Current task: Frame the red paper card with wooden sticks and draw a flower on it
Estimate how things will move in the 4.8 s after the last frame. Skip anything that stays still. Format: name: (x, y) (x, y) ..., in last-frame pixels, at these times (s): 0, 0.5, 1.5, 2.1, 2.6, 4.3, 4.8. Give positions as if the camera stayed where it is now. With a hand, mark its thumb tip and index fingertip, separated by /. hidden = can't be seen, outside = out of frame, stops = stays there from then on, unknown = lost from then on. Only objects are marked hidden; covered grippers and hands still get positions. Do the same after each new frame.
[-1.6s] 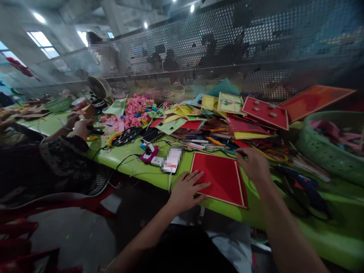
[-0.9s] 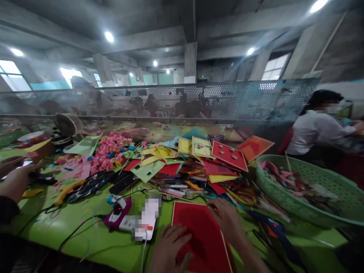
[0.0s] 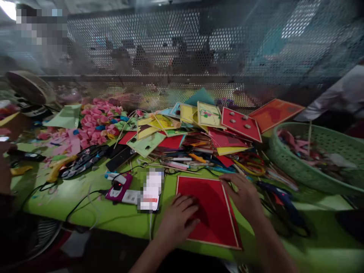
teal pen: hidden hidden hidden (226, 172) (224, 172) (298, 212) hidden
left hand: (198, 220)/(200, 209) (199, 223)/(202, 209) (200, 225)/(201, 212) (199, 225)/(202, 210) (204, 230)/(205, 209) (194, 213)/(193, 220) (189, 220)/(186, 223)
right hand: (223, 181)/(219, 180) (219, 179)/(216, 177) (193, 163)/(194, 164) (230, 172)/(227, 171) (232, 175)/(226, 172) (273, 205)/(255, 202) unknown

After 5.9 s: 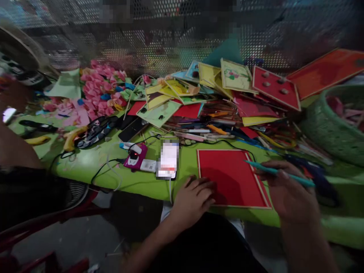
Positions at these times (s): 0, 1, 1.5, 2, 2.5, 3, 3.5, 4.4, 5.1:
teal pen: (280, 174) (233, 161) (232, 161) (231, 162) (230, 162) (226, 161) stops
right hand: (276, 170)/(269, 165) (229, 157)/(227, 157) (227, 158)/(226, 157) (226, 160)/(224, 158) (224, 160)/(225, 161) (221, 159)/(222, 160) stops

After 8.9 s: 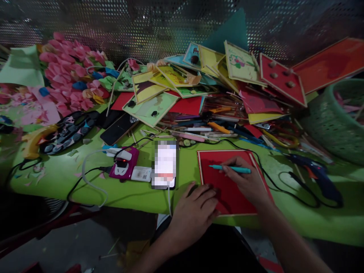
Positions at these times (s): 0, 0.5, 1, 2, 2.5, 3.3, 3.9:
teal pen: (230, 168) (230, 169) (231, 170) (233, 168) (239, 166) (237, 167) (236, 167)
right hand: (222, 166)/(224, 167) (222, 167)/(224, 168) (223, 167)/(225, 171) (226, 165)/(228, 168) (232, 162)/(233, 166) (230, 163)/(231, 167) (229, 163)/(230, 167)

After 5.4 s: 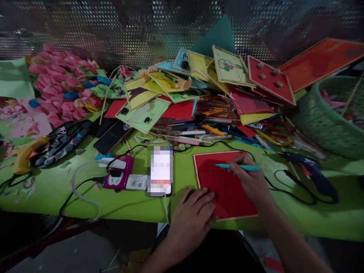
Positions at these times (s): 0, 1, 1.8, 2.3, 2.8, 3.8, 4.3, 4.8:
teal pen: (237, 167) (238, 163) (235, 159) (235, 160) (232, 165) (228, 163) stops
right hand: (230, 163)/(232, 167) (231, 163)/(230, 158) (228, 158)/(230, 156) (228, 159)/(229, 157) (225, 165)/(226, 164) (221, 163)/(221, 161) stops

